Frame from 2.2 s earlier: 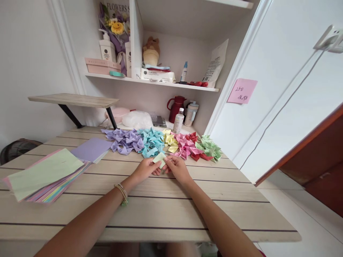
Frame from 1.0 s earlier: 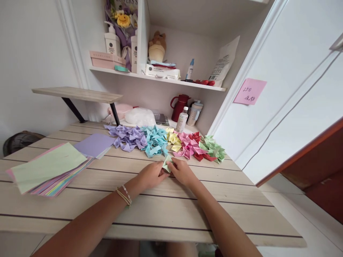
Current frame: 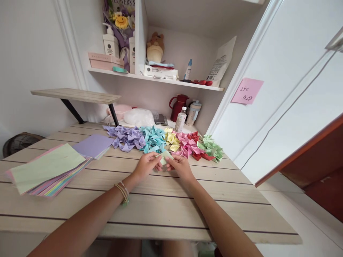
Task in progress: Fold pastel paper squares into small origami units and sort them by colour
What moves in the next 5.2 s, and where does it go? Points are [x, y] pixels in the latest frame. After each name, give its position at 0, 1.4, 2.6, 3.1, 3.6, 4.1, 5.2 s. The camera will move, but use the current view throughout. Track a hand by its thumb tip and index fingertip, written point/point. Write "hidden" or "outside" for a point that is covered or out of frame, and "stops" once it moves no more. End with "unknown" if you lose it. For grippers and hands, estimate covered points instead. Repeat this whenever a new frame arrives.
light green origami paper: [165, 157] [164, 158] [161, 163] stops
left hand: [163, 158]/[162, 159] [163, 159]/[161, 160] [166, 169]/[163, 158] [166, 168]/[165, 166] [163, 162]/[163, 168] [163, 161]/[162, 167] [163, 160]/[163, 165]
right hand: [168, 158]/[166, 161] [168, 162]/[166, 149] [164, 163]/[161, 161] [164, 163]/[162, 162] [165, 162]/[165, 163] [165, 163]/[166, 162] [166, 162]/[167, 158]

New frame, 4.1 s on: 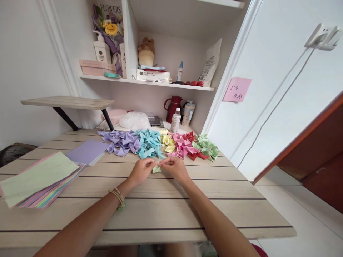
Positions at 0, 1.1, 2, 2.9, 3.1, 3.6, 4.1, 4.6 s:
light green origami paper: [156, 168] [156, 167] [154, 168] [158, 160] [157, 161] [153, 158] [156, 162] [155, 163]
left hand: [158, 163]/[157, 170] [158, 162]/[158, 167] [157, 161]/[157, 165] [157, 161]/[157, 155] [158, 163]/[157, 157] [153, 158]/[152, 153] [154, 160]/[154, 155] [155, 159]/[152, 158]
right hand: [160, 166]/[161, 165] [160, 164]/[162, 160] [157, 169]/[160, 167] [161, 163]/[163, 160] [159, 165]/[160, 162] [155, 169]/[158, 157] [159, 169]/[157, 159] [158, 168]/[158, 160]

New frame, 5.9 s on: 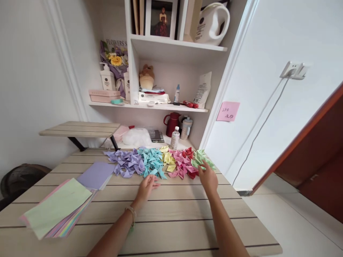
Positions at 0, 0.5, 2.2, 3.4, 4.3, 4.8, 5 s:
light green origami paper: [59, 206] [59, 206] [166, 191] [162, 181] [158, 178] stops

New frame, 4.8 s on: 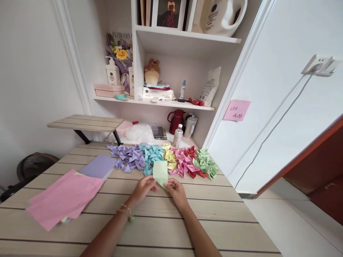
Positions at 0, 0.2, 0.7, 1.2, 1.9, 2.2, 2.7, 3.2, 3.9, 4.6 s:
light green origami paper: [160, 173] [158, 175] [160, 181] [160, 181] [162, 184] [162, 186] [161, 189] [163, 190] [158, 190] [161, 186]
right hand: [165, 185]/[165, 184] [163, 188]/[164, 182] [161, 192]/[160, 185] [165, 186]/[166, 178] [167, 187]/[166, 179] [167, 189]/[164, 180] [165, 189]/[163, 182] [165, 191]/[165, 181] [162, 189]/[162, 190] [169, 183]/[168, 182]

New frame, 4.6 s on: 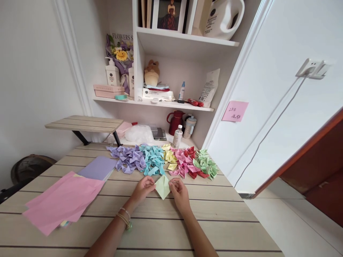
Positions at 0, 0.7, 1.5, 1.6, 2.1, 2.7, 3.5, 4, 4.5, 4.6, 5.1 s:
light green origami paper: [163, 187] [158, 182] [161, 185] [161, 185] [162, 188] [161, 188] [160, 184] [163, 187] [159, 191] stops
left hand: [157, 186]/[155, 185] [157, 184]/[157, 180] [159, 188]/[159, 182] [160, 188]/[160, 182] [158, 186]/[162, 179] [158, 185]/[159, 187] [158, 185]/[159, 183] [162, 190]/[165, 183] [160, 190]/[160, 185] [161, 192]/[161, 189] [160, 190]/[161, 184]
right hand: [170, 184]/[169, 183] [163, 191]/[161, 184] [163, 191]/[163, 184] [163, 190]/[163, 185] [166, 187]/[164, 179] [167, 185]/[164, 185] [164, 189]/[161, 183] [167, 186]/[163, 181] [163, 190]/[161, 186] [162, 190]/[161, 186] [163, 192]/[162, 191]

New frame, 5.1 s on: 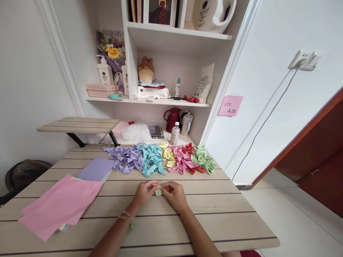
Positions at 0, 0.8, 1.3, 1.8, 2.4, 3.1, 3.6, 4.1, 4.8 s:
light green origami paper: [158, 191] [157, 189] [158, 185] [155, 185] [156, 182] hidden hidden hidden hidden
pink paper square: [61, 206] [61, 206] [61, 206] [61, 206] [61, 206] [61, 206] [49, 208] [53, 204] [55, 210]
left hand: [159, 188]/[160, 182] [158, 183]/[156, 182] [155, 181]/[155, 174] [158, 185]/[155, 183] [151, 177]/[155, 176] [151, 175]/[156, 178] [149, 176]/[154, 182] stops
right hand: [162, 189]/[161, 189] [162, 189]/[162, 190] [162, 188]/[161, 189] [159, 188]/[160, 184] [163, 186]/[163, 184] [174, 182]/[172, 176] [83, 209]/[78, 207] [82, 204]/[83, 204] [95, 202]/[83, 197]

